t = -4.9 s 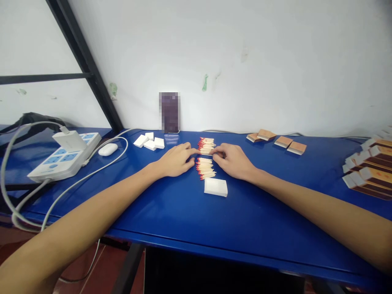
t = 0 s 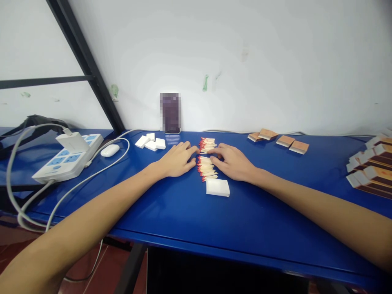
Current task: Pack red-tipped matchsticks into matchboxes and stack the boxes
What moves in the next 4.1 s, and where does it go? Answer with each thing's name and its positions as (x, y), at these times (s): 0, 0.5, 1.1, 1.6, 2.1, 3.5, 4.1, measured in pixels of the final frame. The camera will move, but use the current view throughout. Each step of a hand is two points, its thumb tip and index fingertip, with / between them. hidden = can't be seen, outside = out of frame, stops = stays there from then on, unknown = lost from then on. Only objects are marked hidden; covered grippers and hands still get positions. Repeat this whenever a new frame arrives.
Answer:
left hand: (195, 159)/(198, 155) (196, 159)/(201, 154) (201, 163)/(206, 156) (207, 182)/(208, 161) (204, 166)/(205, 165) stops
right hand: (211, 156)/(207, 154) (211, 157)/(206, 155) (209, 160)/(205, 159) (212, 178)/(205, 163) (206, 166)/(206, 165) (206, 167)/(203, 164) (208, 165)/(207, 165)

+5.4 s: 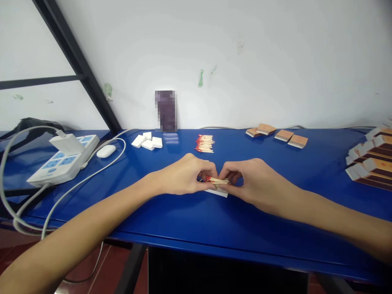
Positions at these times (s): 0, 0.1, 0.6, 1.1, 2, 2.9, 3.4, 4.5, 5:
white matchbox tray: (217, 190) (217, 190) (217, 190) (217, 190) (222, 184) stops
left hand: (217, 187)/(214, 185) (217, 187)/(216, 185) (219, 187)/(217, 183) (207, 177)/(206, 178) (212, 182)/(213, 185) (216, 188)/(224, 182) (216, 188)/(229, 181) (218, 189)/(222, 181) (219, 191)/(221, 177)
right hand: (218, 184)/(223, 188) (217, 183)/(221, 188) (231, 186)/(219, 184) (231, 178)/(226, 173) (230, 188)/(212, 182) (235, 172)/(224, 174) (233, 176)/(219, 172) (230, 178)/(220, 177) (229, 179)/(227, 182)

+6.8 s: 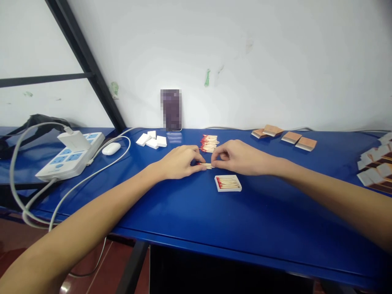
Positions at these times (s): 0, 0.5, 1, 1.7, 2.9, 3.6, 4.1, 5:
small bunch of red-tipped matchsticks: (207, 166) (206, 164) (206, 163) (209, 160) (225, 177) (227, 179) hidden hidden
single red-tipped matchstick: hidden hidden hidden hidden (211, 161) (208, 167) (228, 175) hidden
left hand: (207, 168)/(205, 166) (206, 165)/(203, 165) (203, 165)/(198, 165) (203, 164)/(201, 164) (205, 161)/(209, 158) (205, 167)/(203, 171) (231, 176)/(224, 177) (224, 183)/(219, 178)
right hand: (212, 165)/(215, 169) (206, 167)/(210, 171) (206, 164)/(209, 167) (210, 165)/(214, 167) (226, 177)/(228, 180) (239, 180)/(235, 179) (237, 189)/(230, 177) (233, 191)/(222, 184)

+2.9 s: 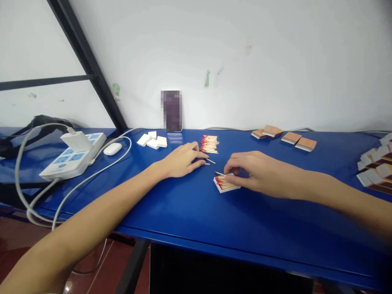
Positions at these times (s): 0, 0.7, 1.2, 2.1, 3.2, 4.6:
white matchbox tray: (227, 184) (227, 184) (226, 184) (221, 183) (224, 175) (223, 172)
bundle of red-tipped matchsticks: (226, 184) (226, 184) (227, 182) (221, 181) (224, 174) (223, 170)
single red-tipped matchstick: (211, 161) (208, 167) (227, 175) hidden hidden hidden
orange matchbox sleeve: (306, 145) (306, 145) (306, 145) (306, 145) (306, 145) (249, 172)
left hand: (205, 161)/(209, 158) (204, 166)/(203, 170) (231, 175)/(223, 176) (223, 182)/(218, 178) (222, 182)/(225, 174) (219, 178)/(228, 166)
right hand: (226, 177)/(228, 179) (238, 180)/(234, 179) (236, 189)/(229, 176) (232, 190)/(221, 183) (233, 180)/(227, 175) (257, 180)/(239, 168)

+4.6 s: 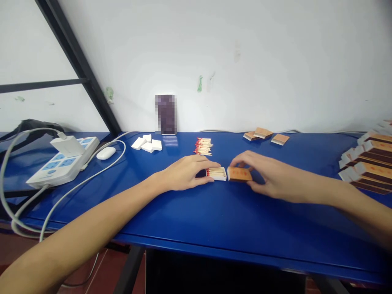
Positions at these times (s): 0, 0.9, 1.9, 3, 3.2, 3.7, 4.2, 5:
orange matchbox sleeve: (240, 174) (224, 181) outside (391, 168) stops
white matchbox tray: (157, 145) (157, 145) (154, 143) (188, 159) (212, 180) (211, 186) stops
left hand: (213, 180)/(222, 168) (222, 193)/(223, 173) (154, 149)/(156, 142) (186, 149)/(190, 150) (211, 172)/(209, 173) (194, 159)/(193, 163) (196, 159)/(195, 158) (198, 155)/(197, 158)
right hand: (249, 181)/(232, 169) (226, 187)/(219, 175) outside (207, 155)/(203, 152) (208, 156)/(207, 157) (208, 156)/(207, 159) (209, 158)/(207, 159) (211, 159)/(208, 162)

